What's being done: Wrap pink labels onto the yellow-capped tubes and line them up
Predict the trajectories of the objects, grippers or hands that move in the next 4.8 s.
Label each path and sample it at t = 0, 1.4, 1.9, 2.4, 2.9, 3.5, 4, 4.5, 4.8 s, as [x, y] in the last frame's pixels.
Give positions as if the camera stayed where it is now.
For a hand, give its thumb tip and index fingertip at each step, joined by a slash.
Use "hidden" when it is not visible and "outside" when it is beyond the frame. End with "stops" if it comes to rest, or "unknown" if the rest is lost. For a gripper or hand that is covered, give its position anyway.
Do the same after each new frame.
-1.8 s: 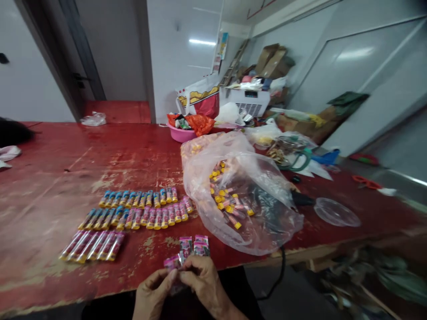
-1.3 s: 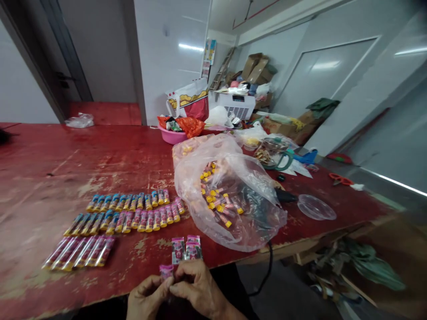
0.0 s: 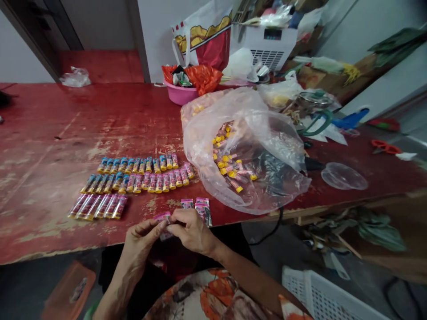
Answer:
pink label sleeve: [163, 223] hidden hidden [149, 220] [148, 221] [150, 221] [149, 224] [151, 227] [153, 229]
yellow-capped tube: hidden hidden hidden hidden hidden hidden hidden [242, 185] [219, 210]
right hand: [168, 225]/[174, 232] [212, 208]/[212, 213] [212, 207]/[212, 214] [212, 209]/[211, 212] [203, 222]/[202, 206] [199, 207]/[200, 197] [220, 193]/[218, 191] [239, 186]/[237, 186] [221, 209]/[216, 209]

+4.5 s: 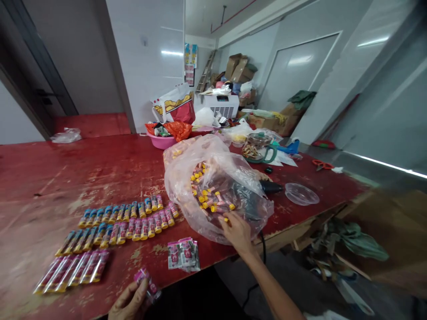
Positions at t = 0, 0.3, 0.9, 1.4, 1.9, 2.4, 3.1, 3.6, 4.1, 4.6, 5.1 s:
pink label sleeve: [138, 284] [140, 286] [139, 290] [144, 291] [155, 288] [157, 293] [157, 289] [156, 287] [156, 286] [150, 288] [150, 288]
yellow-capped tube: [225, 219] [204, 249] [169, 291] [169, 297] [164, 296] [162, 302] [161, 295] [160, 293] [158, 290] [153, 292] [153, 292]
right hand: [222, 220]/[221, 220] [205, 247]/[202, 247] [182, 295]/[172, 285] [180, 308]/[172, 306] outside/[174, 298] [179, 307]/[167, 298] [179, 300]/[166, 299] [179, 299]/[168, 297] [178, 298]/[168, 298] [177, 297]/[170, 299] [176, 301]/[168, 301]

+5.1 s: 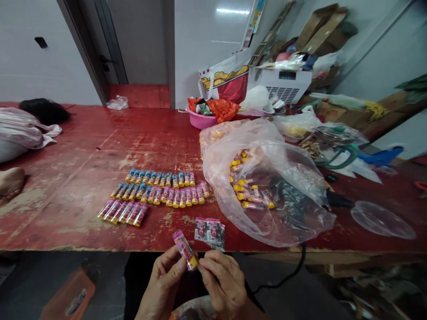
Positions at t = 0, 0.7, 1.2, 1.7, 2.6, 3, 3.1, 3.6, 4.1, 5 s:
pink label sleeve: [184, 248] [155, 217] [147, 212] stops
yellow-capped tube: [187, 252] [154, 219] [147, 214] stops
pink label sleeve: [201, 228] [201, 228] [201, 228] [201, 228] [200, 223] [202, 223] [203, 224] [206, 245] [192, 245] [189, 244]
yellow-capped tube: hidden hidden hidden [251, 198] [264, 212] [233, 228] [232, 228] [230, 240] [213, 246] [215, 255]
left hand: [188, 260]/[190, 245] [152, 224]/[152, 219] [148, 220]/[145, 222] unknown
right hand: [207, 268]/[199, 265] [207, 263]/[201, 264] [204, 258]/[201, 264] [258, 205]/[248, 202] [263, 217]/[264, 208] [232, 231]/[228, 230] [221, 234]/[220, 230] [213, 250]/[221, 246] [216, 247]/[208, 251] [224, 260]/[227, 251]

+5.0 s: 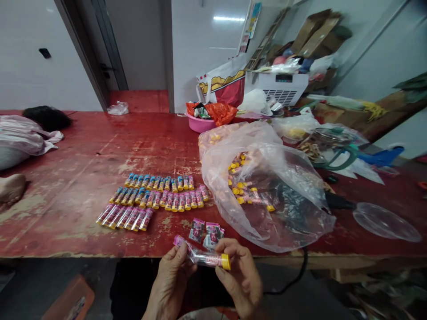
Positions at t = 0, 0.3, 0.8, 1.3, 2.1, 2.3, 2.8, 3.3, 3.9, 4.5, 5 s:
pink label sleeve: [186, 249] [185, 249] [189, 248] [193, 256] [195, 254] [195, 252] [189, 250] [198, 253] [203, 266] stops
yellow-capped tube: [213, 260] [209, 267] [199, 261] [199, 263] [199, 261] [199, 260] [195, 254] [203, 253] [205, 259] stops
right hand: [222, 265]/[225, 256] [215, 277]/[220, 270] [201, 281]/[206, 260] [211, 275]/[205, 261] [213, 274]/[204, 269] [215, 275]/[205, 268] [215, 260]/[209, 253] [209, 259]/[206, 250] [207, 260]/[202, 233] [211, 249]/[205, 231] [210, 254]/[205, 238]

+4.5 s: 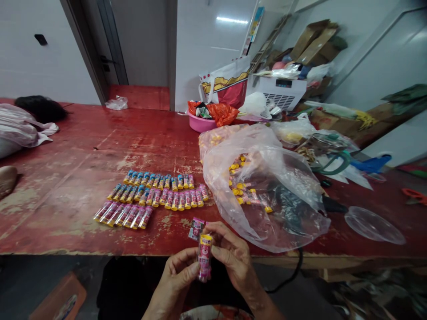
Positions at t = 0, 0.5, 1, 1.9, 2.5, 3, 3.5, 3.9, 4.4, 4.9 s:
pink label sleeve: [205, 261] [204, 264] [200, 265] [198, 267] [194, 268] [193, 268] [195, 263] [197, 261] [195, 264] [192, 264]
yellow-capped tube: [206, 255] [205, 257] [202, 259] [204, 268] [199, 269] [198, 268] [200, 262] [200, 256] [196, 257] [193, 258]
left hand: [201, 264]/[205, 251] [198, 261]/[204, 253] [194, 267]/[200, 255] [189, 271]/[190, 260] [180, 270]/[181, 270] [179, 266]/[176, 261] [185, 270]/[185, 260] [195, 273]/[192, 262] [192, 266]/[191, 255] [186, 262]/[192, 251]
right hand: [214, 249]/[207, 230] [213, 254]/[208, 238] [208, 258]/[203, 234] [204, 281]/[203, 263] [197, 280]/[200, 261] [197, 279]/[202, 263] [196, 272]/[198, 257] [198, 270]/[197, 253] [195, 263]/[194, 242] [200, 255]/[196, 237]

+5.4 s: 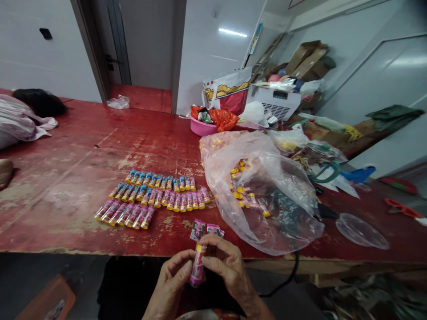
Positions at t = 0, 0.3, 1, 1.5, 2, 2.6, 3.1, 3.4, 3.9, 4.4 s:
pink label sleeve: [198, 268] [198, 267] [197, 269] [198, 269] [198, 271] [199, 273] [188, 262] [184, 265] [197, 270] [202, 269]
yellow-capped tube: [199, 261] [199, 261] [197, 262] [198, 263] [199, 265] [199, 267] [192, 260] [188, 263] [199, 264] [203, 264]
left hand: [193, 262]/[199, 253] [194, 265]/[199, 255] [197, 272]/[200, 256] [195, 270]/[202, 255] [196, 276]/[204, 257] [198, 278]/[202, 263] [191, 275]/[185, 253] [186, 269]/[182, 256] [192, 268]/[195, 262] [200, 277]/[201, 261]
right hand: [203, 260]/[200, 248] [204, 262]/[201, 250] [203, 264]/[197, 246] [204, 261]/[197, 246] [205, 267]/[199, 244] [207, 267]/[204, 262] [204, 261]/[206, 262] [203, 266]/[204, 257] [207, 259]/[207, 249] [210, 269]/[206, 253]

